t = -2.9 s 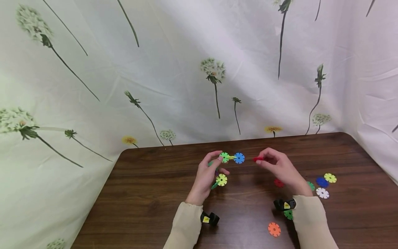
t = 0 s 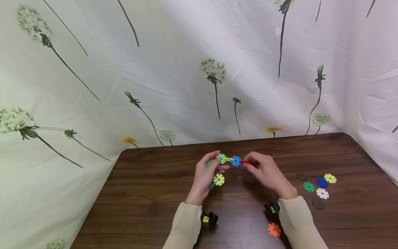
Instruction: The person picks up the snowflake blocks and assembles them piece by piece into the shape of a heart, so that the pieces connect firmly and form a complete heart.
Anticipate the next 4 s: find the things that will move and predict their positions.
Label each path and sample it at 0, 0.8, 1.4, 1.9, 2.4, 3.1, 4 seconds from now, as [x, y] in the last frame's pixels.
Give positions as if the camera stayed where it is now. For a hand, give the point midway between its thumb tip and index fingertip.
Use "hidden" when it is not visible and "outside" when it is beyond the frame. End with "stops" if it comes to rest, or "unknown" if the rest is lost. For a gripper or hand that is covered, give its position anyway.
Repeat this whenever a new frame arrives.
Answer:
right hand: [236, 165] [233, 164] [255, 153] [274, 168] [273, 178] stops

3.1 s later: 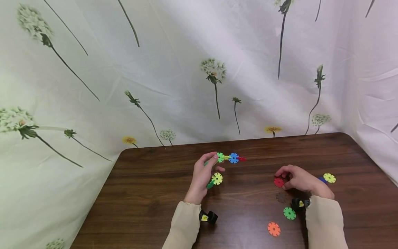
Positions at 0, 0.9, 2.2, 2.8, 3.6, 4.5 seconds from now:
pinkish-red snowflake block: [279, 182] [279, 180] [269, 177] [266, 169] [255, 162] [251, 164]
right hand: [270, 183] [271, 180] [262, 177] [259, 167] [247, 160] [244, 161]

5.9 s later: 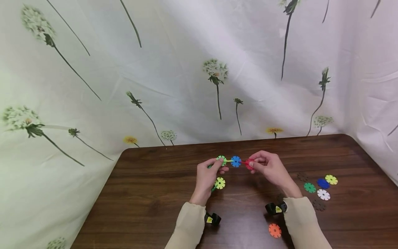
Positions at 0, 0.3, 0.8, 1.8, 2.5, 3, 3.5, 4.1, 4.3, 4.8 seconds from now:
brown snowflake block: [302, 177] [302, 177] [302, 177] [302, 177] [302, 177] [302, 177] [302, 176] [302, 177] [300, 176] [294, 165]
right hand: [241, 162] [239, 160] [242, 155] [294, 156] [294, 176] [295, 177] [296, 177] [296, 177] [293, 176] [284, 167]

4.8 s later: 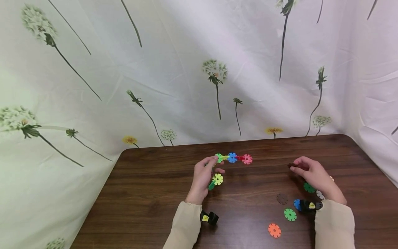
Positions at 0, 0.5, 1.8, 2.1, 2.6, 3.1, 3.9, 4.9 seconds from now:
brown snowflake block: [292, 165] [275, 160] [256, 160] [255, 160] [253, 161] [251, 161] stops
right hand: [283, 167] [266, 160] [250, 160] [248, 160] [245, 162] [243, 163] stops

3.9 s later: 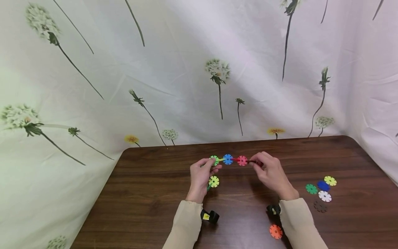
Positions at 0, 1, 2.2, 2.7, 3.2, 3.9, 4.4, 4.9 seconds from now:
multicolored snowflake block chain: [215, 162] [216, 162] [224, 159] [226, 161] [226, 170] stops
red snowflake block: [235, 160] [236, 159] [244, 154] [246, 159] [246, 168] stops
pinkish-red snowflake block: [242, 160] [242, 159] [251, 155] [253, 160] [252, 169] stops
brown snowflake block: [251, 161] [251, 159] [259, 154] [260, 160] [259, 168] stops
left hand: [208, 159] [209, 158] [211, 157] [215, 162] [217, 173] stops
right hand: [243, 164] [242, 162] [251, 154] [251, 161] [250, 168] [268, 168] [301, 182] [302, 184]

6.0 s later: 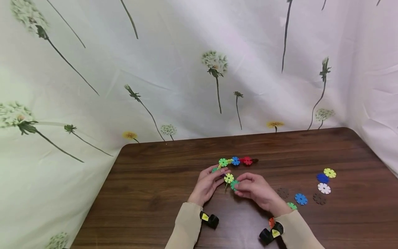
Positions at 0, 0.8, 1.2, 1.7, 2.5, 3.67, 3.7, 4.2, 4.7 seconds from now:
pinkish-red snowflake block: [248, 161] [247, 161] [247, 160] [247, 160] [242, 156] stops
brown snowflake block: [255, 160] [255, 160] [254, 159] [254, 159] [248, 153] stops
dark green snowflake block: [234, 185] [226, 195] [225, 194] [225, 192] [228, 190] stops
right hand: [228, 183] [219, 193] [219, 192] [220, 190] [221, 188] [222, 187] [222, 187] [222, 186] [230, 179]

